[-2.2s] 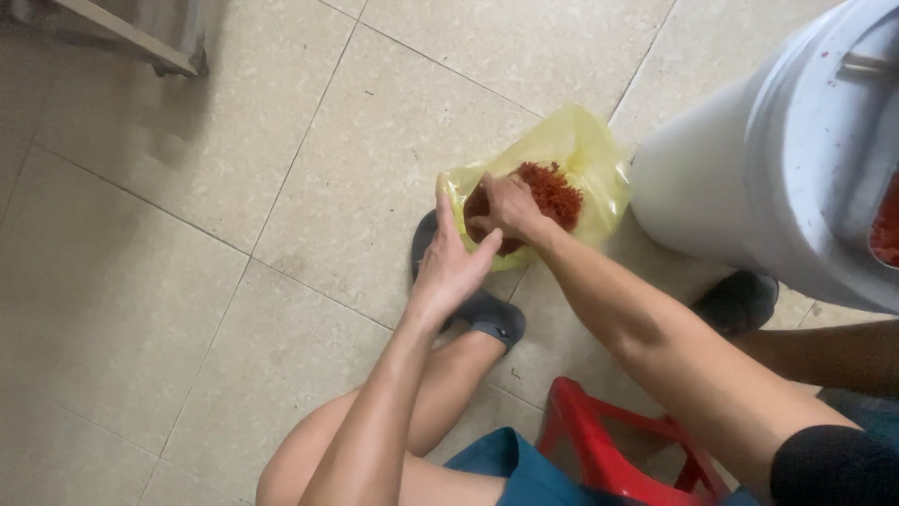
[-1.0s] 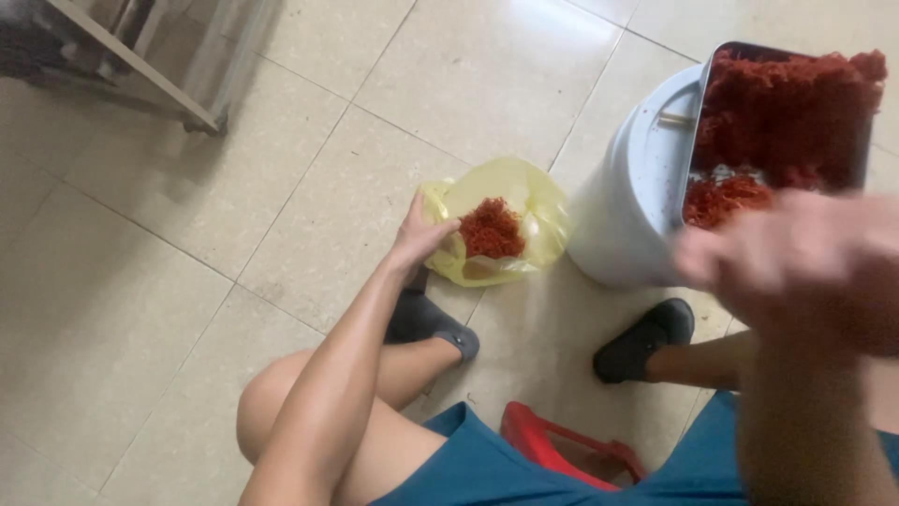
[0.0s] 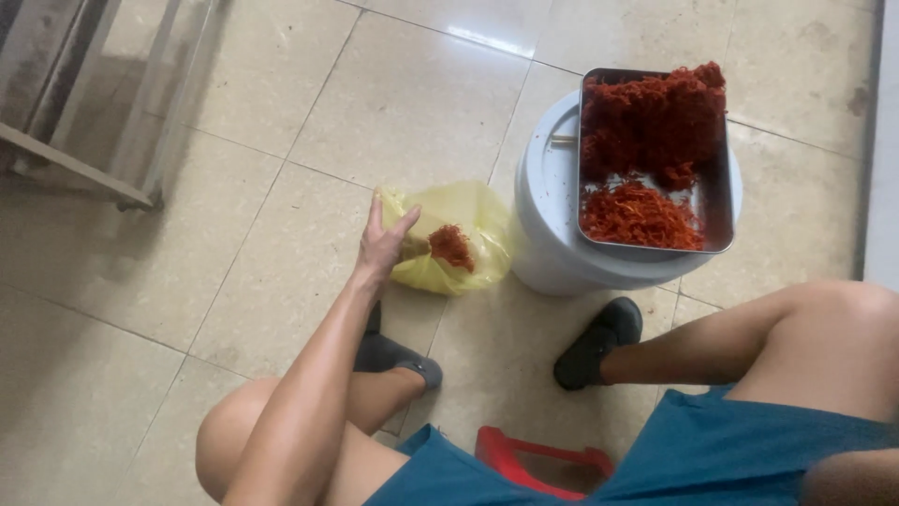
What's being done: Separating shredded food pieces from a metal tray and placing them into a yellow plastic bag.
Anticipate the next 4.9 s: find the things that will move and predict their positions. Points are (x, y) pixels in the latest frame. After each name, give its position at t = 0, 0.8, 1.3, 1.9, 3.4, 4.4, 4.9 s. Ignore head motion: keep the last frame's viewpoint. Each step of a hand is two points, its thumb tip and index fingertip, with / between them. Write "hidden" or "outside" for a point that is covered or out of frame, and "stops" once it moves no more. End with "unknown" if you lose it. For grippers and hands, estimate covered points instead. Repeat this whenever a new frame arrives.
yellow plastic bag: (447, 238) (441, 235) (441, 234) (440, 231) (439, 228) (431, 221) (436, 232)
large handful of red shredded food: (639, 218) (614, 197) (596, 195) (630, 168) (650, 121) (432, 258) hidden
left hand: (420, 210)/(373, 196) (409, 217)/(364, 207) (410, 216)/(365, 206) (414, 218)/(368, 205) (404, 219)/(368, 195) (387, 202)/(368, 208) (394, 201)/(370, 204)
right hand: outside/(844, 197) (577, 219)/(627, 166) (571, 217)/(584, 171) (605, 187)/(611, 146) (659, 106)/(653, 107) (426, 250)/(415, 243) (503, 151)/(499, 148)

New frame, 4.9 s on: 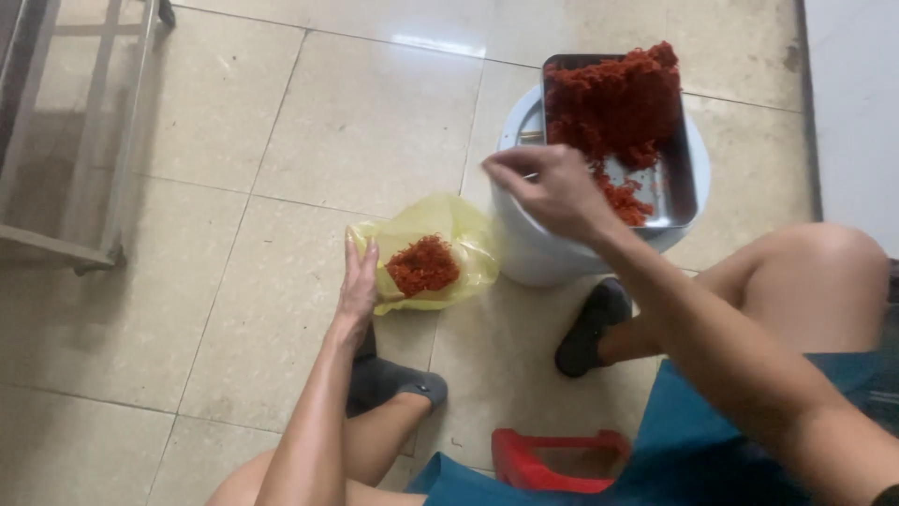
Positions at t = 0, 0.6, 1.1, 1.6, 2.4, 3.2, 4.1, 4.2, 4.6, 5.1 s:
small handful of red shredded food: (625, 202) (601, 204) (577, 203) (612, 209) (612, 209) (553, 207) (567, 209) (569, 210) (576, 211) (579, 123)
left hand: (379, 232)/(353, 233) (384, 237)/(350, 234) (384, 238)/(350, 237) (390, 237)/(349, 234) (386, 250)/(345, 228) (382, 236)/(347, 237) (376, 237)/(347, 237) (378, 237)/(347, 238) (376, 236)/(345, 238) (369, 247)/(337, 227)
right hand: (486, 169)/(481, 163) (595, 189)/(588, 185) (561, 182)/(558, 171) (633, 180)/(627, 170) (638, 141)/(632, 130) (545, 197)/(551, 193) (526, 201)/(548, 230) (527, 196)/(551, 231) (551, 169)/(574, 214) (568, 92)/(584, 121)

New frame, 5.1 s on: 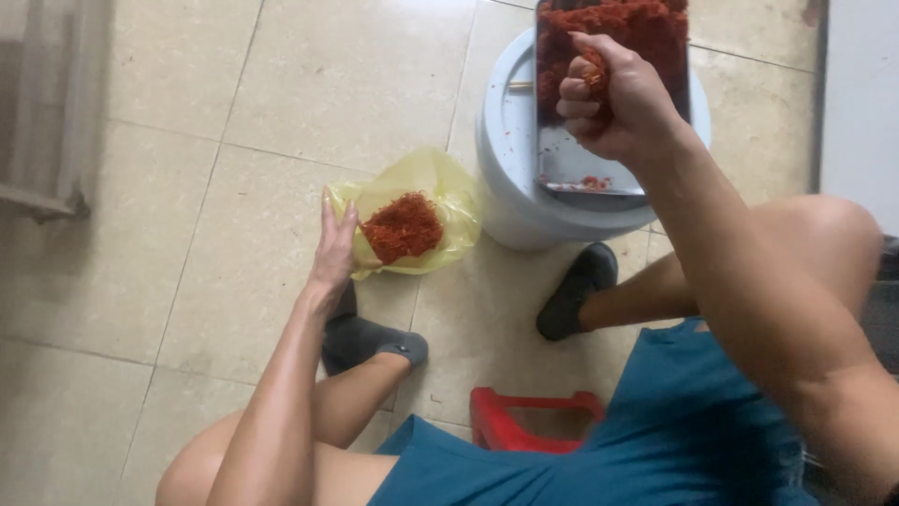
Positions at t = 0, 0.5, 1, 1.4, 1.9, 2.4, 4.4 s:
yellow plastic bag: (405, 215) (403, 205) (393, 204) (399, 211) (408, 213) (395, 209) outside
small handful of red shredded food: (594, 74) (391, 228) (397, 231) hidden hidden hidden hidden
left hand: (358, 207)/(324, 184) (332, 197)/(323, 199) (339, 198)/(313, 197) (382, 227)/(338, 208) (389, 242)/(343, 207) (330, 231)/(313, 176) outside
right hand: (583, 38)/(598, 73) (368, 219)/(374, 219) (389, 215)/(397, 215) (388, 215)/(393, 206) (422, 217)/(403, 209) (428, 191)/(459, 174) unknown

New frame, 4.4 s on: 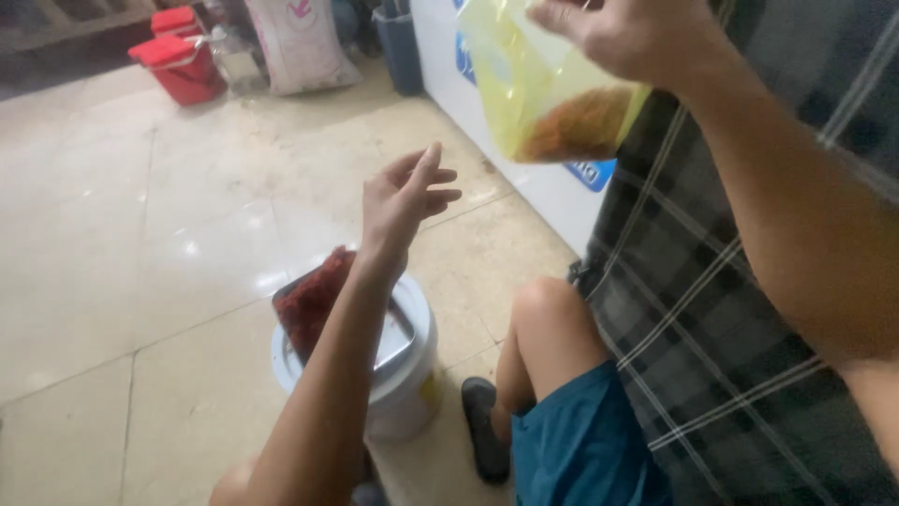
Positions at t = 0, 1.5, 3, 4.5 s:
left hand: (435, 146)/(434, 154) (356, 315)/(357, 304) (341, 318)/(348, 313) (358, 316)/(368, 308)
right hand: (543, 3)/(554, 1) (371, 309)/(365, 298) (368, 313)/(370, 322) (365, 312)/(368, 313)

